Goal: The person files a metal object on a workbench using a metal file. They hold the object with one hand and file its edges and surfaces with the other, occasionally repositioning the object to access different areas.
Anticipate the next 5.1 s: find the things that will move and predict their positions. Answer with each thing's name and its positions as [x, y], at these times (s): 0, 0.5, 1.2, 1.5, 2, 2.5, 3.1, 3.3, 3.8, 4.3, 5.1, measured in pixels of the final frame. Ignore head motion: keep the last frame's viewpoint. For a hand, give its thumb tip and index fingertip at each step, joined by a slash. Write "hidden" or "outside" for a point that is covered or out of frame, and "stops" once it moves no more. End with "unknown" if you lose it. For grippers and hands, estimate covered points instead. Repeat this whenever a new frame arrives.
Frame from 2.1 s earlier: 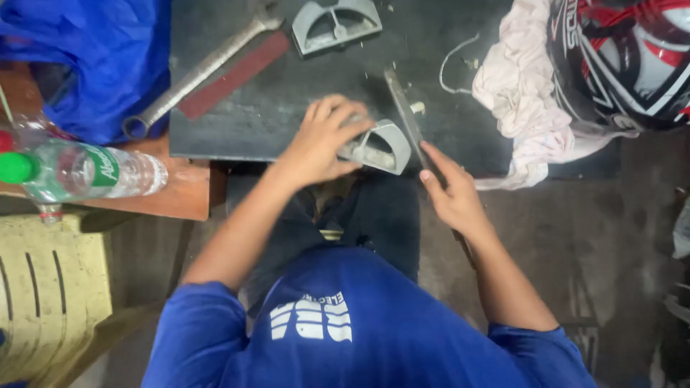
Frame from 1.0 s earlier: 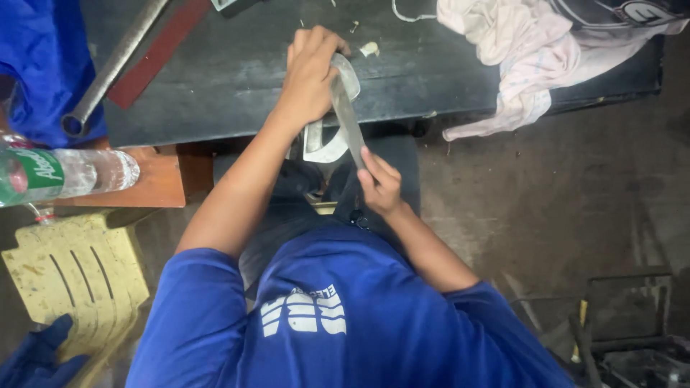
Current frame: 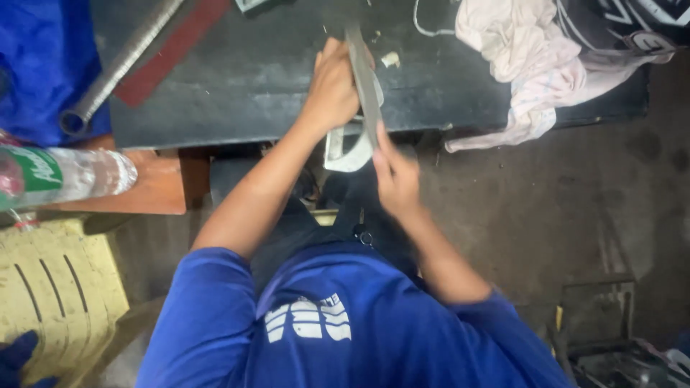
silver arched metal casting: [351, 121] [354, 117] [355, 118] [353, 118] [350, 120] [353, 117] [351, 117] [353, 117] [352, 117] [353, 116] [331, 100]
flat metal file: [367, 86] [362, 147] [381, 128] [378, 129] [359, 103] [359, 149] [364, 115] [369, 98] [354, 131] [355, 118] [348, 75]
left hand: [370, 78]/[372, 75] [351, 82]/[371, 69] [350, 76]/[368, 68] [349, 74]/[366, 70] [367, 73]/[370, 72] [346, 70]/[369, 67] [366, 70]/[371, 68] [357, 67]/[366, 71] [350, 72]/[367, 68] [347, 65]/[367, 69] [319, 31]/[316, 40]
right hand: [378, 155]/[381, 129] [375, 199]/[378, 178] [388, 182]/[393, 159] [392, 184]/[394, 160] [375, 166]/[379, 142] [369, 201]/[375, 179] [374, 177]/[378, 153] [380, 161]/[386, 136] [368, 190]/[373, 163] [372, 174]/[376, 152] [368, 143]/[370, 116]

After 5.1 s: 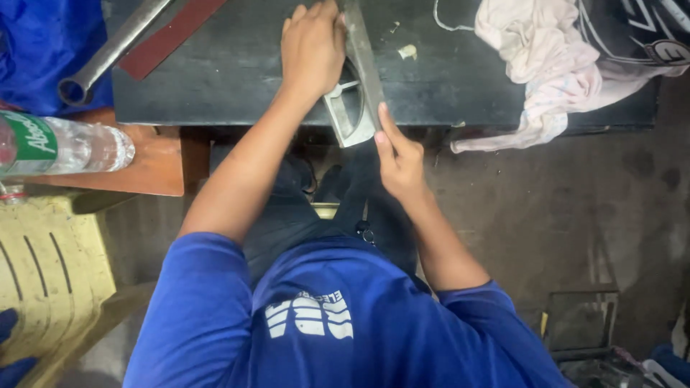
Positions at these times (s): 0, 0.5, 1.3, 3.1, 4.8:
flat metal file: [365, 65] [372, 119] [355, 95] [332, 86] [322, 112]
right hand: [380, 136]/[384, 109] [382, 180]/[386, 156] [367, 157]/[371, 137] [349, 156]/[351, 132] [347, 175]/[345, 150]

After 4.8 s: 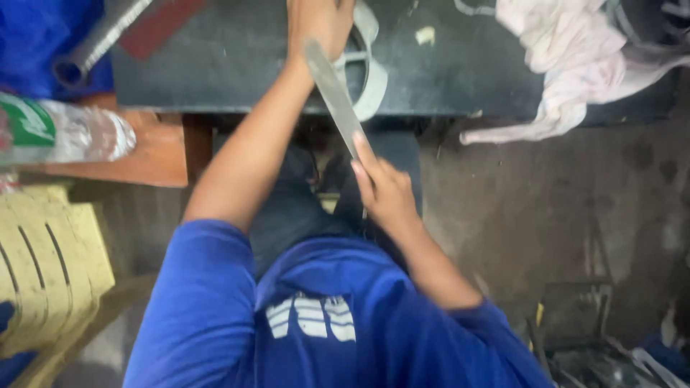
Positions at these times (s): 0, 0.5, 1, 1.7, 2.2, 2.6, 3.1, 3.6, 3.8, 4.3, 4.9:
silver arched metal casting: hidden [355, 62] [353, 63] [351, 65] [353, 60] [358, 74] [357, 83] [358, 84] [361, 81] [377, 88] [375, 91]
flat metal file: [335, 99] [351, 129] [334, 65] [356, 55] [370, 73] [370, 98] [375, 57] [384, 74] [398, 119] [411, 118] [367, 124]
right hand: [359, 166]/[358, 140] [367, 180]/[369, 155] [360, 139]/[362, 111] [376, 130]/[378, 102] [382, 140]/[387, 109] [382, 154]/[387, 126] [386, 134]/[392, 104] [392, 139]/[398, 109] [412, 175]/[414, 151] [420, 177]/[425, 151] [383, 169]/[386, 147]

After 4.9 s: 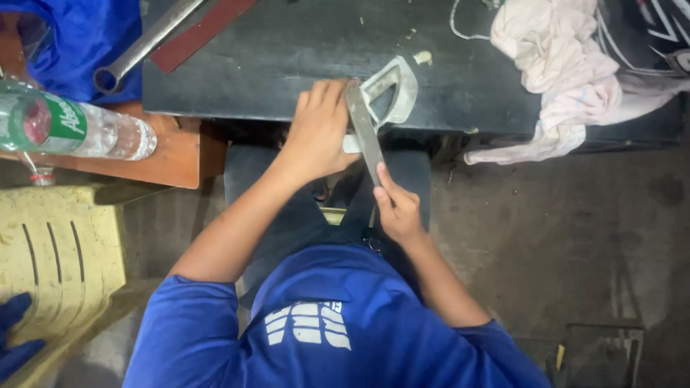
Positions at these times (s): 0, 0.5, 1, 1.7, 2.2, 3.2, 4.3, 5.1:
silver arched metal casting: [373, 103] [371, 96] [372, 97] [370, 96] [370, 93] [349, 89] [351, 98] [346, 98]
flat metal file: [365, 135] [367, 91] [358, 62] [377, 72] [390, 84] [393, 118] [383, 99] [400, 80]
left hand: [357, 150]/[350, 85] [359, 151]/[353, 83] [359, 152]/[350, 85] [367, 148]/[352, 75] [367, 147]/[350, 74] [363, 141]/[341, 56] [342, 128]/[355, 68] [330, 130]/[355, 79]
right hand: [380, 179]/[382, 157] [382, 158]/[382, 133] [375, 142]/[375, 114] [388, 141]/[392, 116] [395, 151]/[400, 125] [397, 175]/[403, 151] [388, 156]/[395, 127] [405, 142]/[408, 116]

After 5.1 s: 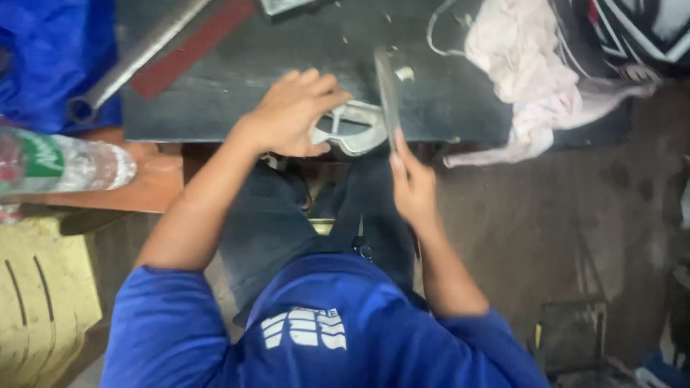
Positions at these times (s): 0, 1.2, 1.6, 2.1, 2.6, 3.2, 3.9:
silver arched metal casting: [340, 124] [343, 124] [319, 117] [330, 109] stops
flat metal file: [389, 105] [388, 90] [433, 157] [396, 155] [363, 153] [339, 98] [349, 108]
left hand: [326, 155]/[347, 106] [325, 156]/[352, 100] [286, 129]/[331, 78] [345, 168]/[319, 78] [317, 50]/[327, 53] [318, 62]/[330, 57] [330, 52]/[336, 62]
right hand: [397, 162]/[399, 137] [398, 143]/[398, 116] [438, 203]/[441, 178] [409, 202]/[411, 177] [385, 199]/[382, 176] [368, 160]/[366, 130] [369, 168]/[370, 139]

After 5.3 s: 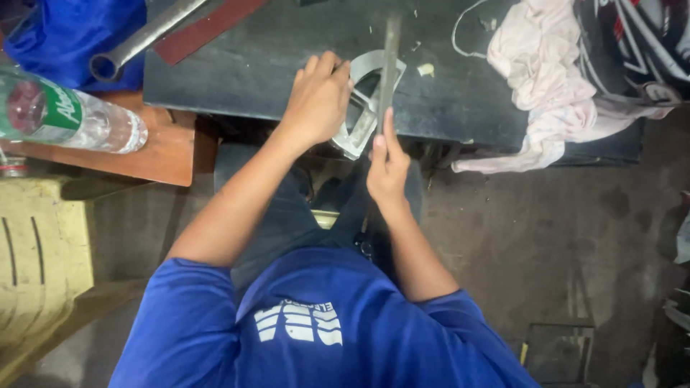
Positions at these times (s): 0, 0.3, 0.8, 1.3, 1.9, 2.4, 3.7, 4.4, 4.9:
silver arched metal casting: [364, 103] [365, 107] [368, 107] [366, 106] [366, 102] [366, 107] [371, 110] [384, 116] [377, 118]
flat metal file: [388, 75] [386, 91] [382, 117] [379, 107] [375, 111] [383, 83] [409, 116] [402, 79] [407, 121]
left hand: [350, 85]/[347, 76] [350, 84]/[347, 77] [352, 85]/[348, 77] [350, 86]/[351, 80] [349, 83]/[349, 73] [351, 81]/[349, 71] [370, 86]/[378, 83] [357, 148]/[368, 89] [354, 149]/[369, 91]
right hand: [380, 147]/[390, 120] [376, 155]/[387, 129] [369, 167]/[380, 147] [367, 165]/[378, 143] [364, 170]/[375, 149] [372, 152]/[383, 129] [417, 175]/[422, 149] [395, 153]/[404, 127] [400, 168]/[410, 142]

